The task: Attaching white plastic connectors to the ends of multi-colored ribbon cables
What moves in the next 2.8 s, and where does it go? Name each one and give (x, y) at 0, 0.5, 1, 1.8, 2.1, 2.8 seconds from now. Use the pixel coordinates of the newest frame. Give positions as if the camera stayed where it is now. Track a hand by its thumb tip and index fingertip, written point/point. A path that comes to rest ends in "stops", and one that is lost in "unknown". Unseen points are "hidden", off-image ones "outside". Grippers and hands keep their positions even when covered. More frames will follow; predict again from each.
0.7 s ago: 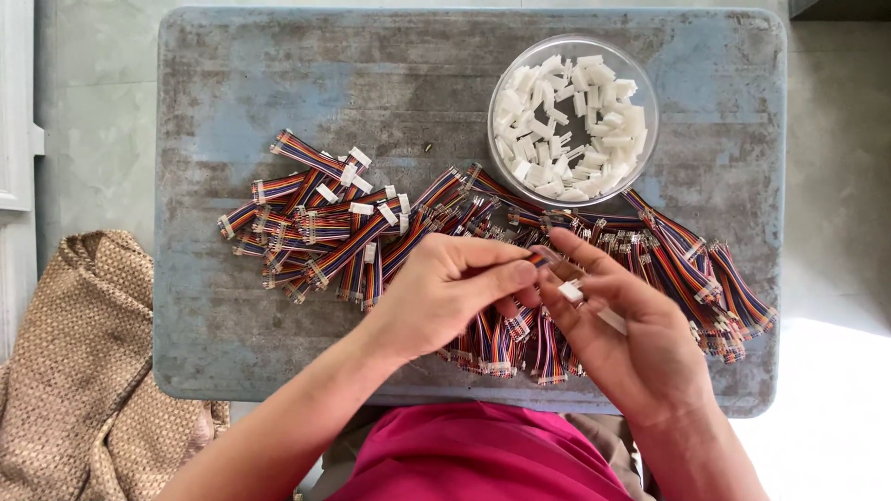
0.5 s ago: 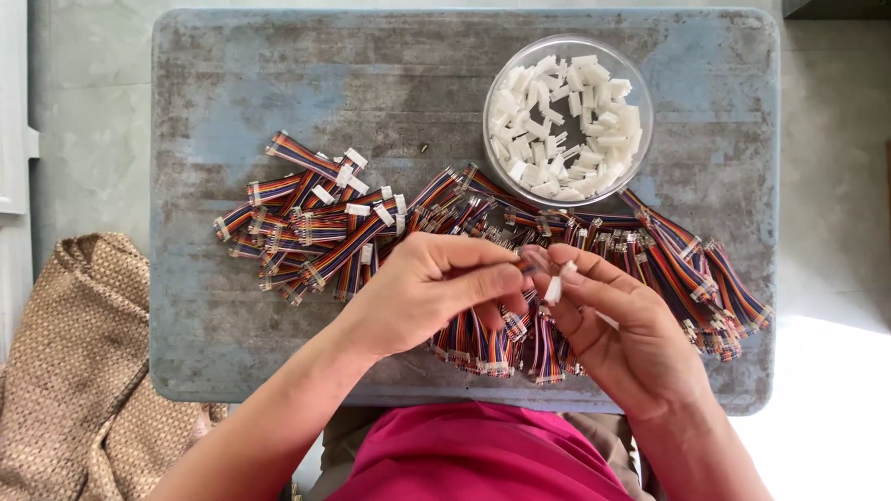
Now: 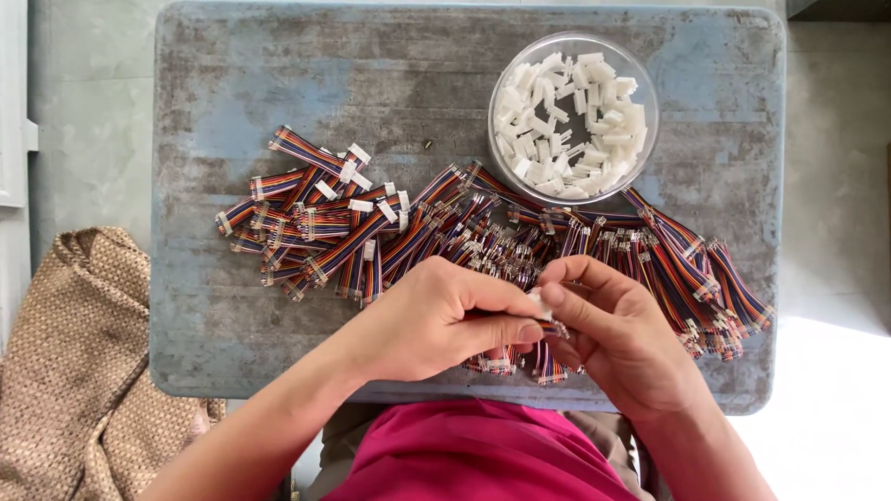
multi-colored ribbon cable: (543, 326) (529, 323) (521, 317) (519, 306) (522, 303) (522, 283)
white plastic connector: (539, 302) (533, 311) (541, 304) (538, 305) (541, 301) (538, 283)
left hand: (537, 336)/(537, 346) (522, 330)/(520, 346) (517, 327)/(515, 343) (514, 313)/(502, 335) (519, 311)/(496, 333) (525, 300)/(511, 320)
right hand: (549, 293)/(547, 286) (542, 320)/(519, 305) (549, 320)/(532, 292) (549, 320)/(532, 295) (550, 316)/(538, 296) (543, 293)/(537, 282)

